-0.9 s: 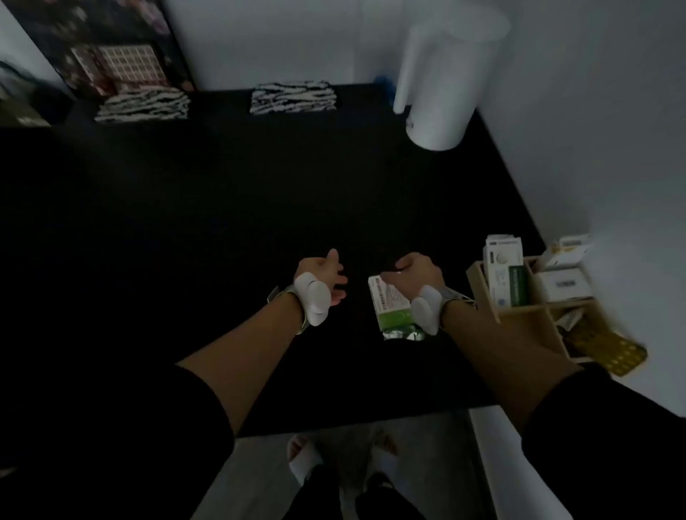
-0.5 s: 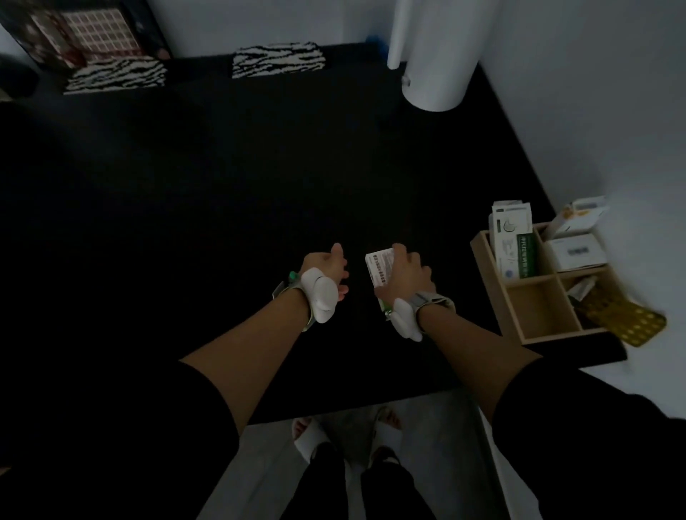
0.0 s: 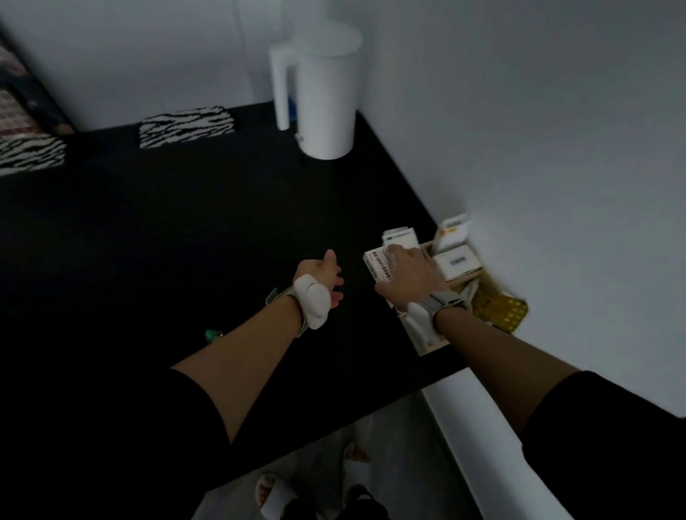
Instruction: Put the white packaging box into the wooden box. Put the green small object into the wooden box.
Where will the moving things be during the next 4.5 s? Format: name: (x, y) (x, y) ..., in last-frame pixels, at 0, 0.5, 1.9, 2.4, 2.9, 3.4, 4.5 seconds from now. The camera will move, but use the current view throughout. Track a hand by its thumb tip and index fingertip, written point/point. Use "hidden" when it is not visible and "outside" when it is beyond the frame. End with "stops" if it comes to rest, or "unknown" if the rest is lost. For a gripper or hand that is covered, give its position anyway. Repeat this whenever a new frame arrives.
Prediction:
white and green packaging box: (384, 270) (483, 295) (487, 295) (487, 295) (487, 295) (487, 295) hidden
small green object: (212, 336) (212, 336) (212, 336) (216, 332) (316, 296) (442, 304) (439, 318)
left hand: (332, 251)/(340, 272) (444, 256)/(444, 279) (143, 297)/(169, 311) (156, 315)/(178, 328) (270, 262)/(282, 279) (389, 270)/(398, 293) (382, 256)/(383, 273)
right hand: (376, 285)/(390, 253) (477, 309)/(492, 287) (225, 318)/(223, 307) (215, 335)/(215, 335) (314, 300)/(316, 296) (433, 309)/(436, 303) (445, 273)/(454, 280)

